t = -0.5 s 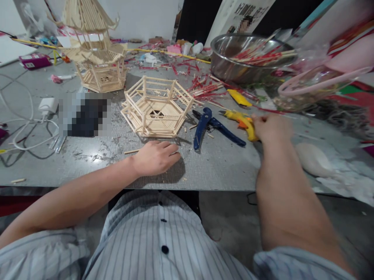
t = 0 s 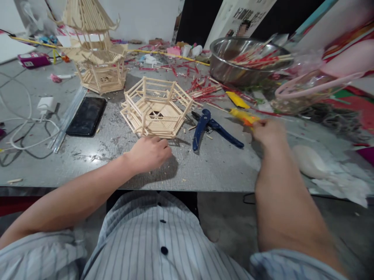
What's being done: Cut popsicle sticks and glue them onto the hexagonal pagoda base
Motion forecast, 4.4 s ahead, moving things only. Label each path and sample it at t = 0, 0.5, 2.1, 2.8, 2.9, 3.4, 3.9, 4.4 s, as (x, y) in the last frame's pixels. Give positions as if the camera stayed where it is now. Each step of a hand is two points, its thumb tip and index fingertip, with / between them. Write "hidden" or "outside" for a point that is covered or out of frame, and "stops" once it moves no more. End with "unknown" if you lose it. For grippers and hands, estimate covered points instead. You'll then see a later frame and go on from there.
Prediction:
yellow hot glue gun: hidden (286, 90) (209, 106) (209, 104) (207, 104) (206, 96) (240, 95) (240, 103)
short thin wooden stick: hidden hidden (148, 157) (148, 157) (148, 157) (147, 158) (144, 152) (153, 119)
left hand: (168, 152)/(162, 154) (150, 151)/(146, 149) (142, 155)/(141, 157) (142, 155)/(141, 158) (142, 155)/(141, 158) (141, 157)/(139, 157) (137, 151)/(136, 154) (148, 120)/(146, 122)

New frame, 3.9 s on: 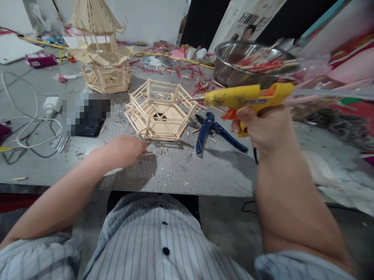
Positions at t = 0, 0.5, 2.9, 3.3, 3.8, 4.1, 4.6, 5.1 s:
yellow hot glue gun: (248, 100) (248, 107) hidden hidden (253, 132) stops
short thin wooden stick: (147, 153) (158, 122) (174, 118) (175, 119) stops
left hand: (140, 152)/(139, 156) (154, 122)/(151, 124) (168, 118)/(167, 119) (168, 118)/(168, 119) (168, 117)/(167, 119) (168, 117)/(166, 120) (167, 116)/(165, 119) (171, 119)/(171, 121)
right hand: (236, 111)/(232, 111) (237, 116)/(228, 120) unknown

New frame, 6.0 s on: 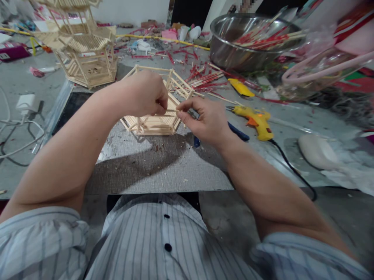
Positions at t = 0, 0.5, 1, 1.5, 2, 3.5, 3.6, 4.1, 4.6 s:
short thin wooden stick: (169, 110) (170, 110) (169, 110) (170, 110) (171, 110) (165, 110) (166, 110) (170, 110) (161, 112)
left hand: (161, 111)/(161, 113) (161, 111)/(160, 113) (163, 115)/(163, 111) (162, 116)/(156, 116) (163, 115)/(159, 116) (151, 119)/(152, 114) (154, 119)/(151, 116) (159, 115)/(154, 117) (151, 102)/(148, 92)
right hand: (177, 113)/(175, 114) (177, 114)/(174, 115) (176, 119)/(173, 104) (176, 122)/(171, 107) (178, 122)/(171, 107) (174, 124)/(171, 105) (176, 123)/(172, 105) (177, 123)/(172, 105) (196, 108)/(195, 94)

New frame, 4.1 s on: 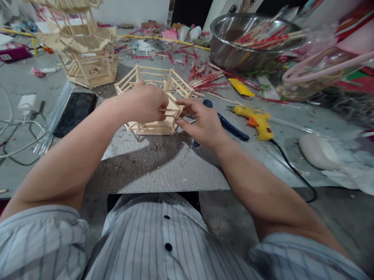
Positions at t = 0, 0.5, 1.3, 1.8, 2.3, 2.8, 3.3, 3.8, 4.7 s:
yellow hot glue gun: (257, 121) (257, 121) (254, 117) (268, 96) (270, 34) (233, 45) (231, 54) (227, 56) (216, 67)
short thin wooden stick: (169, 110) (161, 112) stops
left hand: (158, 115)/(154, 117) (151, 102)/(148, 92) (135, 121)/(117, 140) unknown
right hand: (176, 122)/(171, 105) (196, 108)/(194, 94) (249, 121)/(264, 126) (272, 100)/(273, 107) (238, 74)/(244, 64) (209, 78)/(213, 72) (207, 83)/(211, 76) (202, 88)/(205, 80) (202, 95)/(199, 83)

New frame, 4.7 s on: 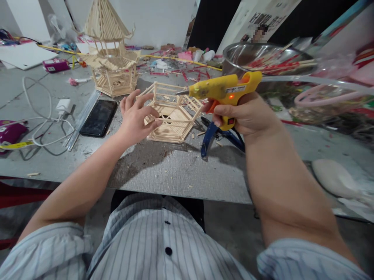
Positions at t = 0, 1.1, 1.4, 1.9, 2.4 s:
yellow hot glue gun: (224, 92) (191, 101) (191, 101) (189, 100) (188, 99)
left hand: (164, 124)/(156, 118) (134, 97)/(138, 108) (134, 98)/(139, 110) stops
right hand: (212, 111)/(211, 100) (188, 115)/(197, 109) (181, 120)/(190, 116) unknown

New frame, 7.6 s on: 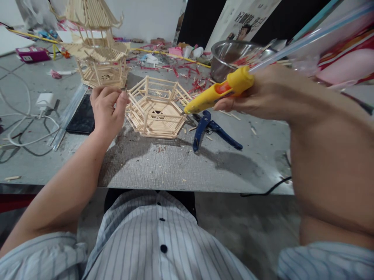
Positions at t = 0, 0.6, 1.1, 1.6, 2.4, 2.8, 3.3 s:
yellow hot glue gun: (219, 91) (226, 137) (210, 140) stops
right hand: (206, 107)/(229, 105) (210, 148)/(219, 135) (197, 149)/(208, 137) (197, 146)/(207, 136) (199, 146)/(208, 140) stops

